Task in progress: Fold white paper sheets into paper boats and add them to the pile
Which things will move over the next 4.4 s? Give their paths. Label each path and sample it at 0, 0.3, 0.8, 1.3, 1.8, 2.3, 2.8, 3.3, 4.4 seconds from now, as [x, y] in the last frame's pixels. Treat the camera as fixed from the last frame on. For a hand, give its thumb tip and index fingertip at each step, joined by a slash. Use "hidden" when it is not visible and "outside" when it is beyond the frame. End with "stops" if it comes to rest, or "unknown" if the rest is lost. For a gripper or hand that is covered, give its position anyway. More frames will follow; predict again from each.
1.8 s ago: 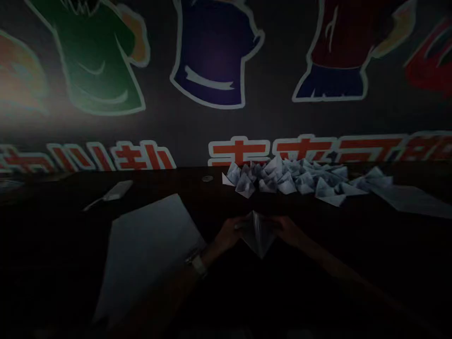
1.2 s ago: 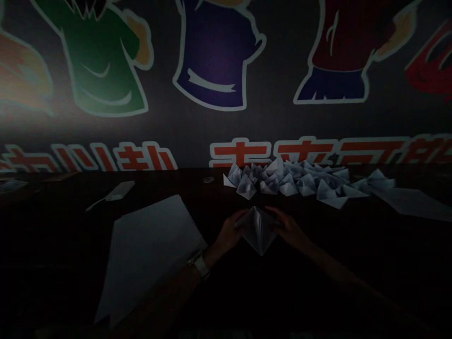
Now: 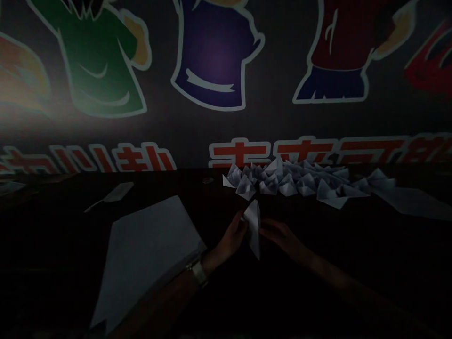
white folded paper boat: [254, 227] [264, 235] [269, 225] [264, 222] [256, 214] [254, 214] [257, 218] [257, 225] [261, 221]
left hand: [248, 221]/[249, 210] [270, 261]/[257, 213] [253, 238]/[268, 216] [244, 235]/[261, 215] [237, 231]/[244, 204] [233, 231]/[240, 203] [243, 231]/[244, 206] [253, 225]/[254, 213] [251, 226]/[259, 215]
right hand: [261, 230]/[255, 227] [265, 229]/[259, 219] [270, 227]/[262, 210] [269, 225]/[261, 217] [274, 215]/[268, 213] [273, 213]/[265, 220] [264, 224]/[264, 228] [270, 222]/[264, 215] [277, 220]/[268, 218]

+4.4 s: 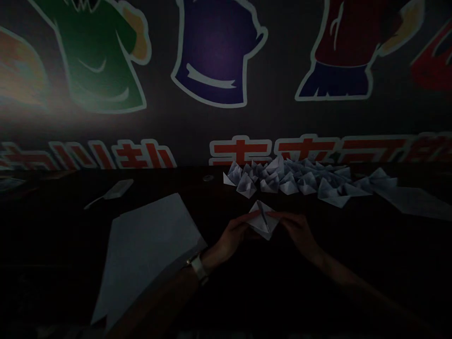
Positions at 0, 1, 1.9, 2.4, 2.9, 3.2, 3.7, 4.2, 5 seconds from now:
white folded paper boat: [262, 219] [261, 215] [265, 224] [267, 229] [265, 224] [262, 223] [253, 222] [257, 223] [258, 244]
left hand: [252, 224]/[260, 213] [261, 230]/[263, 233] [270, 245]/[270, 250] [270, 243]/[270, 252] [265, 236]/[266, 248] [260, 230]/[258, 247] [263, 233]/[262, 238] [256, 232]/[258, 238] [255, 228]/[257, 240]
right hand: [278, 219]/[269, 216] [263, 226]/[264, 238] [266, 223]/[266, 228] [273, 217]/[274, 228] [264, 227]/[264, 234] [262, 224]/[262, 227] [259, 238]/[254, 227] [267, 224]/[261, 221] [260, 236]/[259, 236]

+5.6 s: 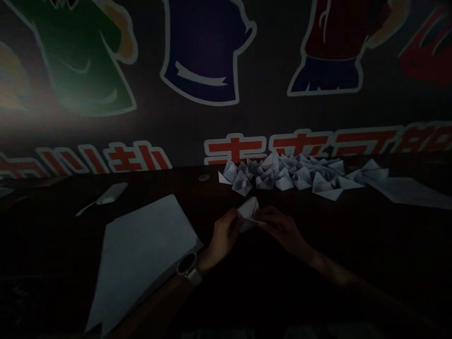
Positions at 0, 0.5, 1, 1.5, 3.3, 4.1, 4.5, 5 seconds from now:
white folded paper boat: [249, 214] [246, 228] [256, 238] [256, 235] [256, 222] [255, 221] [255, 227] [258, 225]
left hand: [242, 221]/[246, 217] [247, 227]/[248, 219] [249, 235]/[252, 225] [243, 229]/[248, 221] unknown
right hand: [262, 225]/[255, 222] [259, 238]/[254, 232] [256, 229]/[250, 226] [263, 226]/[264, 222] [266, 220]/[263, 216] [267, 219]/[264, 214] [258, 221]/[257, 219] [257, 220]/[258, 219]

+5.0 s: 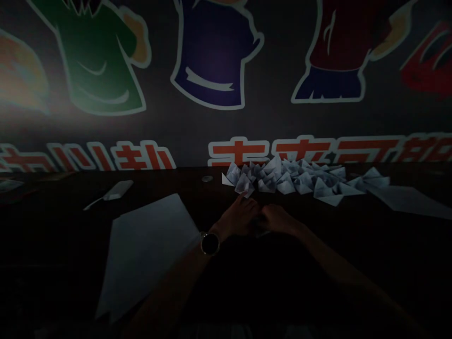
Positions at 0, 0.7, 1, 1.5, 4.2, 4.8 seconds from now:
white folded paper boat: [260, 226] [252, 213] [253, 212] [245, 226] [253, 219] [246, 212]
left hand: [253, 226]/[258, 211] [238, 212]/[241, 211] [237, 212]/[240, 210] [242, 202]/[246, 198] [246, 222]/[251, 211] [240, 213]/[246, 206]
right hand: [259, 222]/[260, 221] [268, 213]/[265, 213] [271, 216]/[266, 214] [260, 209]/[254, 213] [257, 211]/[264, 221] [248, 224]/[248, 223]

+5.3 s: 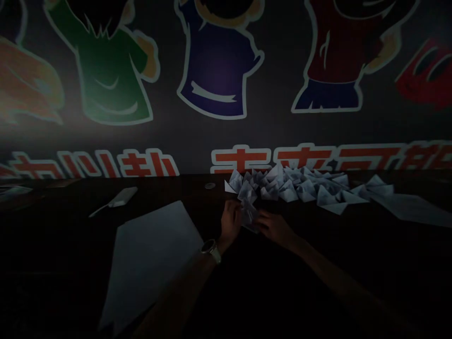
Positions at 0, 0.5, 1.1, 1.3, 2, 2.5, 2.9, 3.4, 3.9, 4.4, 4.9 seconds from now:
white folded paper boat: [248, 216] [229, 203] [219, 188] stops
white paper sheet: [153, 259] [153, 259] [153, 259] [153, 259] [158, 254] [190, 241] [219, 230] [237, 201] [238, 192] [239, 201] [258, 222]
left hand: [238, 208]/[243, 208] [244, 215]/[245, 214] [227, 207]/[219, 193] [229, 211]/[218, 199] [167, 288]/[170, 257] unknown
right hand: [255, 226]/[253, 227] [262, 211]/[259, 210] [257, 216]/[253, 215] [255, 219]/[252, 218] [247, 239]/[242, 230] [248, 239]/[243, 231] [245, 248]/[240, 217] [262, 208]/[260, 213] [250, 219]/[250, 226] [246, 233]/[247, 209] [269, 202]/[265, 206]

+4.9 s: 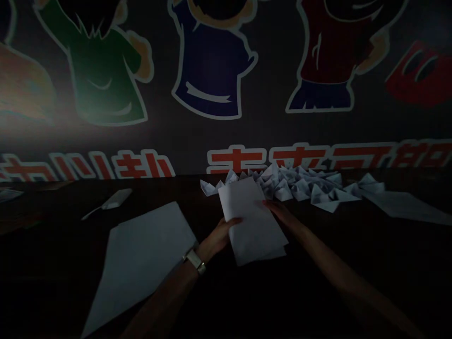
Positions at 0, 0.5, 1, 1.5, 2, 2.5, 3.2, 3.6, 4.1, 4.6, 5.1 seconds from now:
white paper sheet: [251, 221] [251, 228] [231, 210] [230, 209] [253, 208] [256, 216] stops
left hand: [242, 221]/[242, 216] [241, 217]/[241, 220] [224, 207]/[222, 207] [225, 208]/[222, 207] [228, 205]/[221, 202] [228, 206]/[224, 215] stops
right hand: [262, 202]/[259, 206] [258, 207]/[256, 208] [253, 210]/[256, 215] [251, 212]/[250, 214] [274, 196]/[274, 197] [275, 200]/[274, 199] [274, 200]/[274, 200] [274, 201]/[273, 200] [274, 201]/[274, 200] [278, 196]/[283, 203] [279, 195]/[284, 200]

